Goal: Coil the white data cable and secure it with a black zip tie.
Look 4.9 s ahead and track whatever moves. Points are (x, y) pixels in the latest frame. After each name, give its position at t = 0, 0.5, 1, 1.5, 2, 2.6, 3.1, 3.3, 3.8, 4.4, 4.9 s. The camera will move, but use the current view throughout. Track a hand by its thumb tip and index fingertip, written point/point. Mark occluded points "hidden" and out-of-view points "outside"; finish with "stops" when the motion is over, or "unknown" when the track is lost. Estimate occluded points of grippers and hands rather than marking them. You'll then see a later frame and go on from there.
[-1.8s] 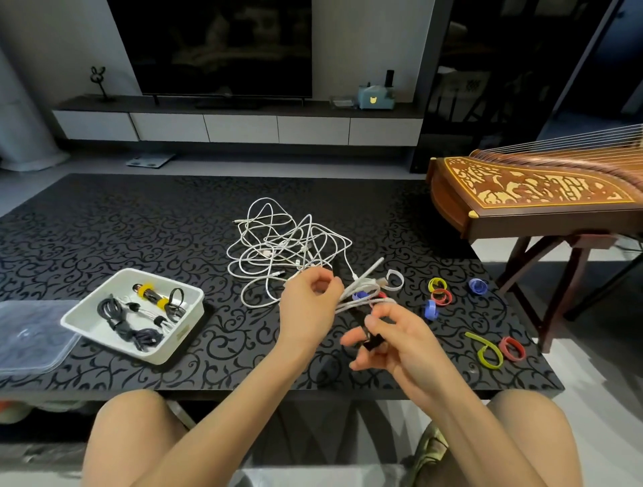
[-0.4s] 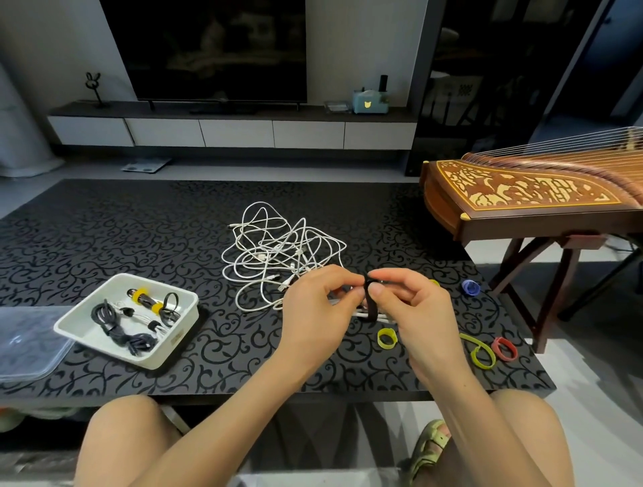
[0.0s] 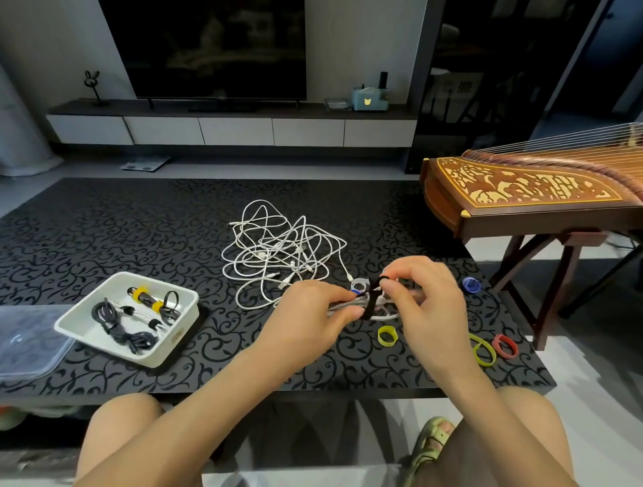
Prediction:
small coiled white data cable: (360, 304) (340, 298) (352, 267) (355, 270) (354, 339) (352, 304) (380, 323) (387, 367) (332, 346) (354, 285) (366, 370)
black cable tie strap: (373, 295) (366, 274) (368, 273) (353, 282) (367, 321) (360, 308) (374, 325) (371, 337) (359, 336) (342, 292) (358, 361)
left hand: (362, 302)/(361, 293) (342, 294)/(349, 284) (347, 266)/(347, 282) (337, 265)/(332, 285) (359, 328)/(363, 331) (345, 305)/(342, 321) (367, 318)/(364, 330) (373, 355)/(365, 369) (348, 330)/(346, 345) (337, 286)/(330, 300) (357, 354)/(345, 359)
right hand: (385, 276)/(379, 280) (389, 257)/(380, 259) (385, 254)/(379, 258) (382, 269)/(376, 269) (443, 296)/(439, 292) (414, 353)/(417, 337) (371, 313)/(368, 350) (354, 349)/(362, 355) (360, 329)/(348, 330) (396, 323)/(382, 329) (339, 332)/(343, 344)

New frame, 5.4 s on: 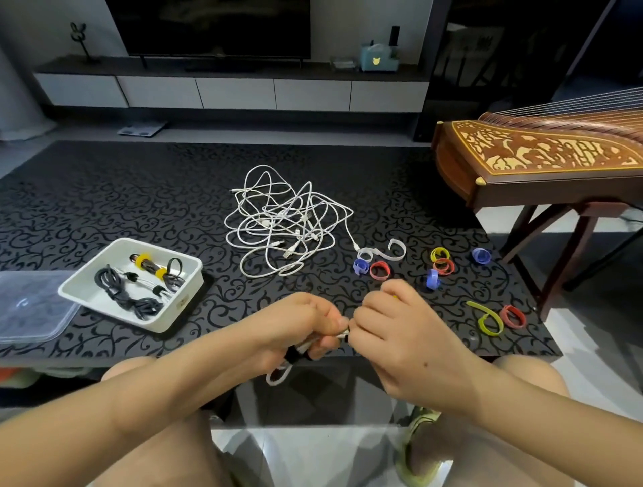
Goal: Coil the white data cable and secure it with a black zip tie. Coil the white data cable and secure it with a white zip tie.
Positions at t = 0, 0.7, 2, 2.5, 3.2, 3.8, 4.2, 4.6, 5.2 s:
small coiled white data cable: (327, 339) (333, 312) (228, 271) (121, 268) (117, 253) stops
long thick white data cable: (273, 241) (273, 241) (273, 241) (273, 241) (273, 241) (283, 236) (267, 141) (206, 14) outside
tangle of thin white cables: (285, 215) (285, 215) (285, 215) (285, 215) (285, 215) (285, 215) (267, 211) (262, 196) (248, 183)
left hand: (340, 325)/(338, 332) (336, 288)/(357, 328) (215, 247)/(218, 265) (75, 256)/(85, 256) (165, 255)/(178, 249) (297, 240)/(293, 249) (260, 56)/(276, 58) outside outside
right hand: (368, 334)/(367, 341) (350, 302)/(364, 307) (253, 296)/(268, 298) (147, 255)/(149, 256) (272, 248)/(271, 259) (345, 270)/(347, 256) (263, 160)/(261, 156) (238, 115)/(238, 98) outside

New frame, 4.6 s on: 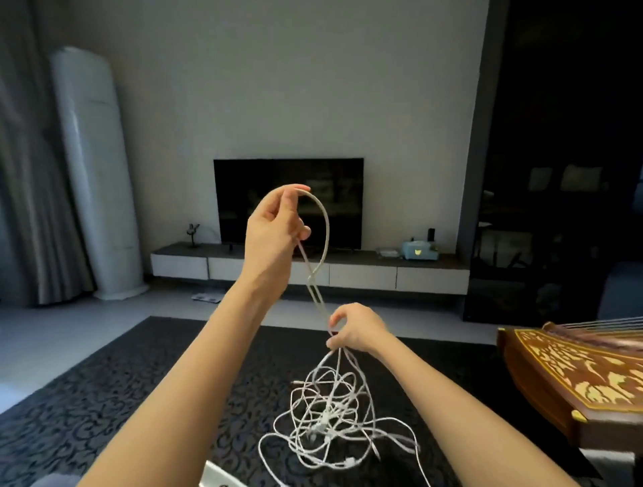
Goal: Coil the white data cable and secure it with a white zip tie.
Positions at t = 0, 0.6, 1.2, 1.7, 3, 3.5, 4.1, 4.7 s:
long thick white data cable: (314, 276) (330, 246) (349, 210) (297, 250) (461, 174) (394, 209) (404, 413) (349, 347)
tangle of thin white cables: (332, 414) (321, 403) (325, 441) (316, 388) (336, 397) (360, 426) (313, 407) (328, 404)
left hand: (293, 190)/(311, 193) (275, 199)/(294, 210) (317, 297)/(326, 316) (331, 185)/(350, 199) (271, 404)/(276, 406) (344, 389)/(325, 363) (280, 390)/(281, 380) (293, 392)/(290, 389)
right hand: (323, 342)/(324, 325) (348, 136)/(335, 152) (362, 217)/(347, 215) (326, 320)/(333, 311) (446, 161)/(422, 180) (370, 200)/(352, 220) (403, 414)/(385, 409) (354, 329)/(348, 349)

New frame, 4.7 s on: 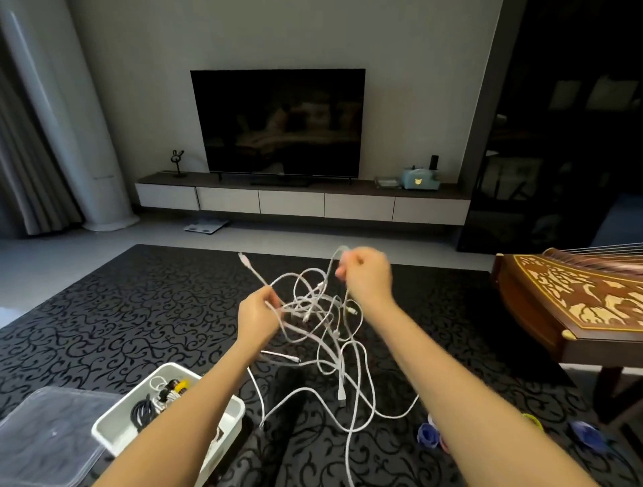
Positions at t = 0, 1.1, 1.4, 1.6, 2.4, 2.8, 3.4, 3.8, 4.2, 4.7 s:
long thick white data cable: (340, 271) (360, 194) (392, 190) (378, 216) (352, 360) (306, 346) (338, 397) (359, 369) (329, 289) (271, 270)
tangle of thin white cables: (316, 326) (320, 367) (316, 382) (308, 415) stops
left hand: (281, 315)/(277, 312) (332, 296)/(319, 284) (324, 322)/(300, 305) (298, 271)/(308, 272) (340, 308)/(351, 310) (315, 239)/(322, 270) (389, 397)/(384, 394) (396, 346)/(380, 398) (340, 242)/(357, 282) (324, 258)/(286, 287)
right hand: (345, 252)/(338, 272) (386, 112)/(366, 122) (432, 88)/(411, 101) (416, 124)/(396, 135) (376, 420)/(356, 423) (352, 449)/(351, 467) (357, 331)/(356, 367) (353, 284)/(362, 296) (381, 359)/(328, 380) (424, 428)/(414, 448)

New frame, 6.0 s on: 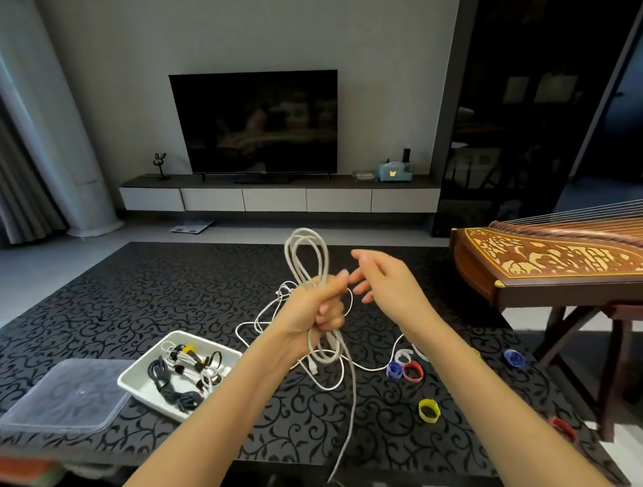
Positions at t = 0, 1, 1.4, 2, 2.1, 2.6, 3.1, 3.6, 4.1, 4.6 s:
long thick white data cable: (316, 293) (299, 289) (293, 285) (306, 280) (307, 277) (234, 198) (302, 283) (302, 284) (315, 290) (285, 257)
left hand: (347, 271)/(345, 289) (329, 257)/(328, 294) (316, 275)/(309, 286) (320, 250)/(331, 275) (329, 252)/(325, 274) (250, 185)/(256, 196) (309, 238)/(320, 296) (307, 299)/(307, 292) (328, 298)/(341, 283) (304, 226)/(291, 252)
right hand: (361, 256)/(347, 253) (329, 236)/(330, 260) (329, 226)/(327, 246) (314, 209)/(310, 216) (323, 205)/(321, 201) (339, 360)/(342, 374) (355, 244)/(354, 264) (333, 229)/(344, 252) (329, 223)/(332, 241) (320, 336)/(310, 343)

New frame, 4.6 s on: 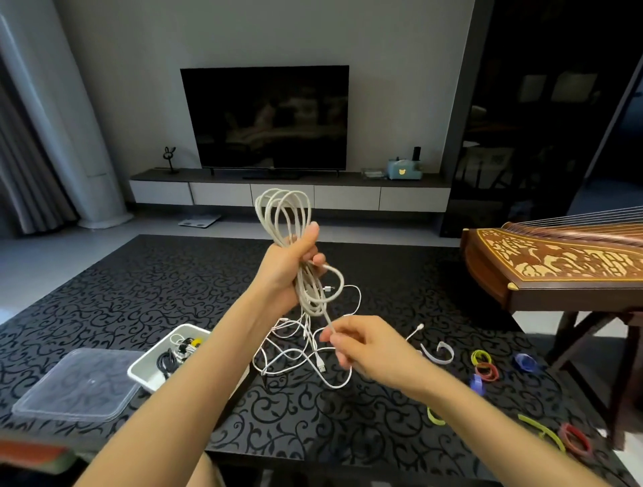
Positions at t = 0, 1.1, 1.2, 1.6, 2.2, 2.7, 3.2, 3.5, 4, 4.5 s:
long thick white data cable: (298, 253) (342, 322) (343, 318) (288, 282) (310, 296) (335, 319) (354, 359) (337, 368) (411, 430) (365, 362)
left hand: (318, 223)/(305, 248) (366, 334)/(354, 326) (371, 338)/(359, 322) (302, 253)/(303, 264) (333, 266)/(319, 290) (358, 322)/(349, 318) (354, 377)/(350, 378) (352, 381)/(364, 349) (428, 461)/(404, 422) (378, 342)/(375, 360)
right hand: (332, 334)/(322, 341) (365, 301)/(354, 269) (369, 300)/(355, 269) (406, 326)/(394, 328) (374, 313)/(360, 309) (391, 311)/(354, 252) (382, 367)/(384, 353) (362, 394)/(369, 401) (421, 466)/(427, 468) (447, 360)/(445, 350)

